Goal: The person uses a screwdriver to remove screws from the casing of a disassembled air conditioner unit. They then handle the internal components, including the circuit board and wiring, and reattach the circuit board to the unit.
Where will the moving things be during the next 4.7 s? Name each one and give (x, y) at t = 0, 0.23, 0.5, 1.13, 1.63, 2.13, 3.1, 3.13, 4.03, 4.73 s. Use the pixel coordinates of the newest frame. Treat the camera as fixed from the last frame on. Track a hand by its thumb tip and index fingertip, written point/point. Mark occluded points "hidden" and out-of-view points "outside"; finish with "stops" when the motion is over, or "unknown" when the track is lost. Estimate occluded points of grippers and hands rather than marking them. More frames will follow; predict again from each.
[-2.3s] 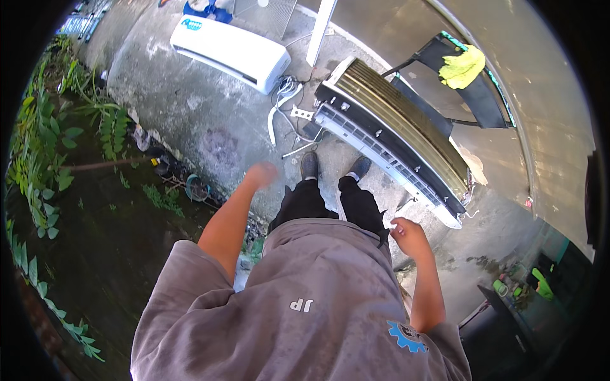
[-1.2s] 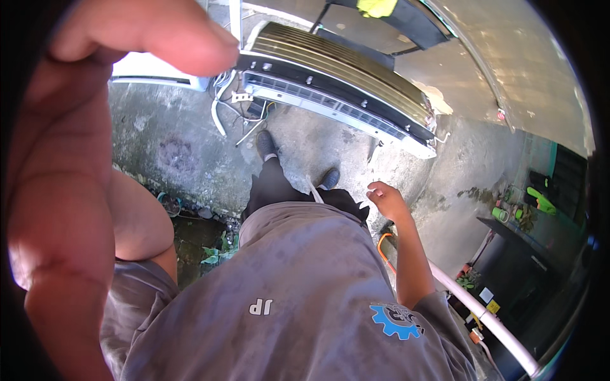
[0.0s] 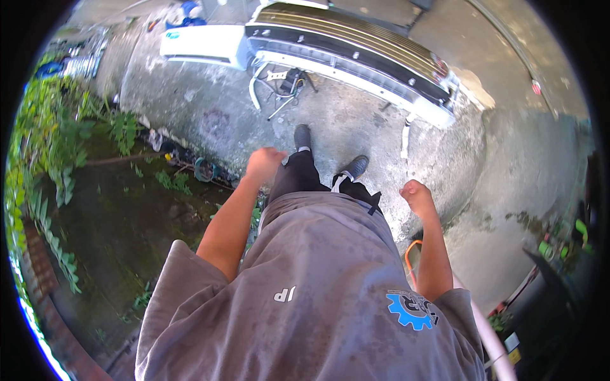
screwdriver with clear dark handle: hidden hidden hidden hidden (296, 79) (296, 78) (401, 16) (406, 17) (410, 21) (262, 30)
left hand: (285, 155)/(276, 159) (247, 182)/(247, 184) (251, 182)/(252, 183) (247, 113)/(247, 117) (293, 97)/(294, 98) (297, 90)/(299, 91) (353, 6)/(357, 7) (358, 10)/(361, 11) (369, 18)/(369, 17) (234, 63)/(240, 61)
right hand: (401, 192)/(405, 193) (399, 165)/(406, 166) (369, 149)/(376, 150) (342, 130)/(345, 129) (326, 119)/(327, 119) (323, 114)/(324, 114) (413, 18)/(423, 19) (416, 19)/(426, 21) (432, 17)/(435, 19) (275, 4)/(286, 1)

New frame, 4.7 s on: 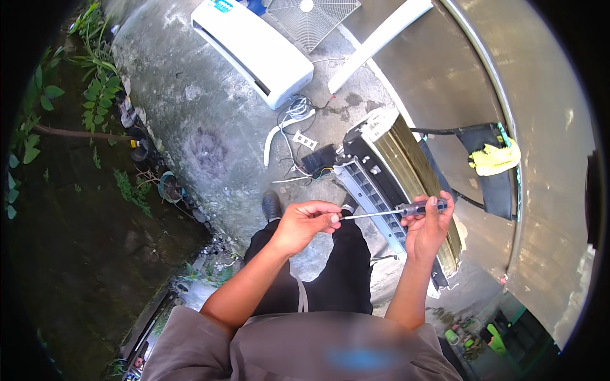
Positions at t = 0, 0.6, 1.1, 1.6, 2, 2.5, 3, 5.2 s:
screwdriver with clear dark handle: (398, 211) (422, 117) (414, 105) (383, 100) (398, 109) stops
opened air conditioner unit with golden coil: (400, 186) (400, 186) (400, 186) (388, 190) (388, 193) (387, 190) (387, 191) (391, 206)
small metal screw: (340, 219) (375, 123) (385, 110) (353, 106) (373, 117) (364, 129) hidden hidden
left hand: (336, 216)/(340, 211) (371, 129)/(370, 125) (374, 110)/(353, 113) (369, 138)/(354, 136) (368, 136)/(352, 136) (369, 137)/(364, 127) (368, 137)/(368, 130) unknown
right hand: (437, 198)/(442, 192) (447, 105)/(452, 103) (429, 98)/(429, 99) (397, 93)/(395, 97) (413, 98)/(412, 100) (406, 93)/(413, 88) stops

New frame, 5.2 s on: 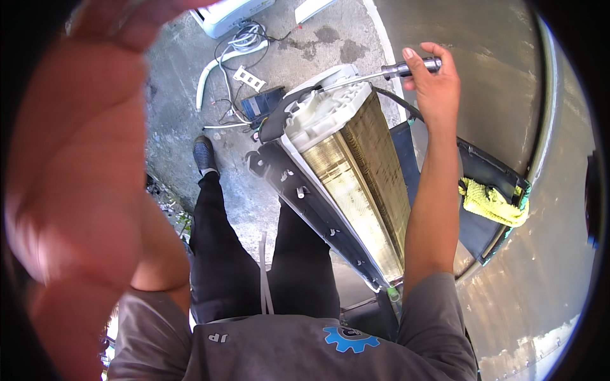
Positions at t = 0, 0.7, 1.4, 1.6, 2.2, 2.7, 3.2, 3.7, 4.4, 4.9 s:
screwdriver with clear dark handle: (383, 73) (398, 66) (378, 62) (372, 62) (360, 67) (374, 56) (365, 59) (361, 53) (442, 91) (404, 193)
right hand: (405, 55)/(418, 49) (404, 49)/(413, 35) (383, 48)/(397, 34) (389, 47)/(401, 35) (377, 50)/(395, 32) (386, 57)/(388, 29) (380, 50)/(392, 35) (375, 49)/(390, 41) (459, 93)/(464, 69) (406, 192)/(408, 192)

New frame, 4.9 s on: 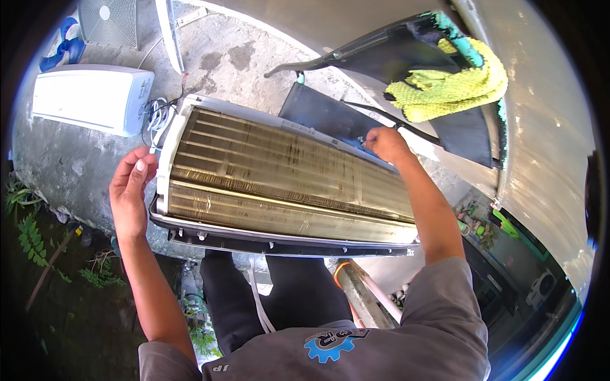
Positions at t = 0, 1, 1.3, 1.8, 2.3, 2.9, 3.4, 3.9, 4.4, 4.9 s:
screwdriver with clear dark handle: (365, 145) (279, 204) (196, 264) (175, 164) (188, 139) (150, 131) (157, 128) (157, 112) (157, 115) (159, 127)
small metal screw: hidden (255, 216) (213, 224) (168, 233) (157, 222) (170, 179) (173, 178) hidden hidden hidden
left hand: (138, 160)/(145, 147) (254, 246)/(242, 227) (181, 248)/(177, 239) (167, 242)/(168, 231) (158, 230)/(158, 219) (163, 184)/(174, 161) (165, 184)/(175, 161) (161, 119)/(153, 96) (165, 120)/(175, 94) (151, 110)/(177, 99)
right hand: (366, 144)/(370, 142) (260, 224)/(274, 228) (152, 213)/(183, 232) (154, 24)/(146, 83) (188, 10)/(184, 51) (121, 45)/(139, 61) (132, 49)/(142, 57) (130, 94)/(153, 56) (133, 88)/(146, 63) (122, 84)/(141, 66)

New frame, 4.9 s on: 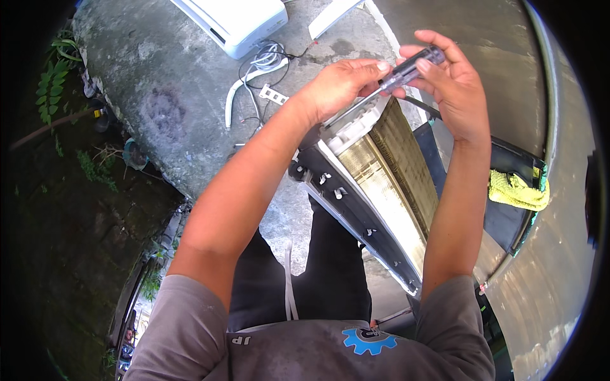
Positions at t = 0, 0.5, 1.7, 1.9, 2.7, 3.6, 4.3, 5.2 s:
screwdriver with clear dark handle: (384, 87) (391, 82) (384, 90) (382, 90) (382, 87) (389, 288) (341, 324) (381, 296)
left hand: (391, 71)/(399, 80) (399, 88)/(396, 85) (329, 173)/(309, 128) (338, 179)/(311, 127) (340, 174)/(311, 124) (176, 207)/(175, 203) (251, 207)/(249, 193) (450, 252)/(447, 236)
right hand: (421, 44)/(414, 39) (401, 57)/(409, 39) (409, 60)/(407, 42) (403, 62)/(404, 48) (411, 58)/(408, 44) (379, 292)/(393, 276) (343, 319)/(352, 313) (402, 277)/(388, 279)

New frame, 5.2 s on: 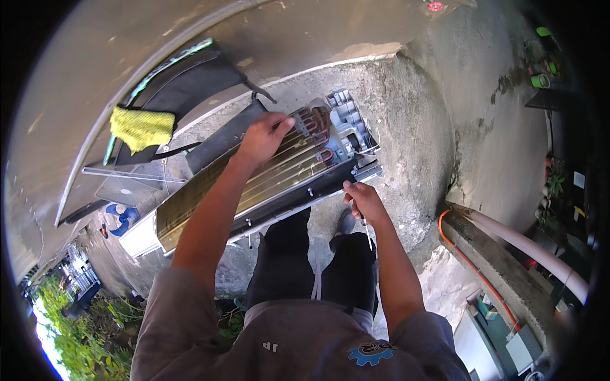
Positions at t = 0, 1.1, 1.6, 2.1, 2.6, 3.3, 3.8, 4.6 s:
screwdriver with clear dark handle: (364, 219) hidden (350, 216) (343, 214) (345, 221) (393, 232) (402, 243) (406, 248)
opened air conditioner unit with golden coil: (272, 181) (275, 192) (267, 185) (264, 188) (277, 193) (268, 190) stops
left hand: (290, 122)/(283, 119) (319, 110)/(302, 128) (316, 108)/(300, 126) (317, 110)/(292, 125) (323, 114)/(302, 127) (237, 123)/(237, 124) (240, 145)/(240, 140) (234, 145)/(231, 143)
right hand: (345, 184)/(348, 200) (333, 196)/(330, 193) (336, 193)/(332, 191) (332, 197)/(328, 190) (345, 189)/(335, 189) (383, 200)/(384, 205) (396, 221)/(397, 208) (401, 227)/(401, 215)

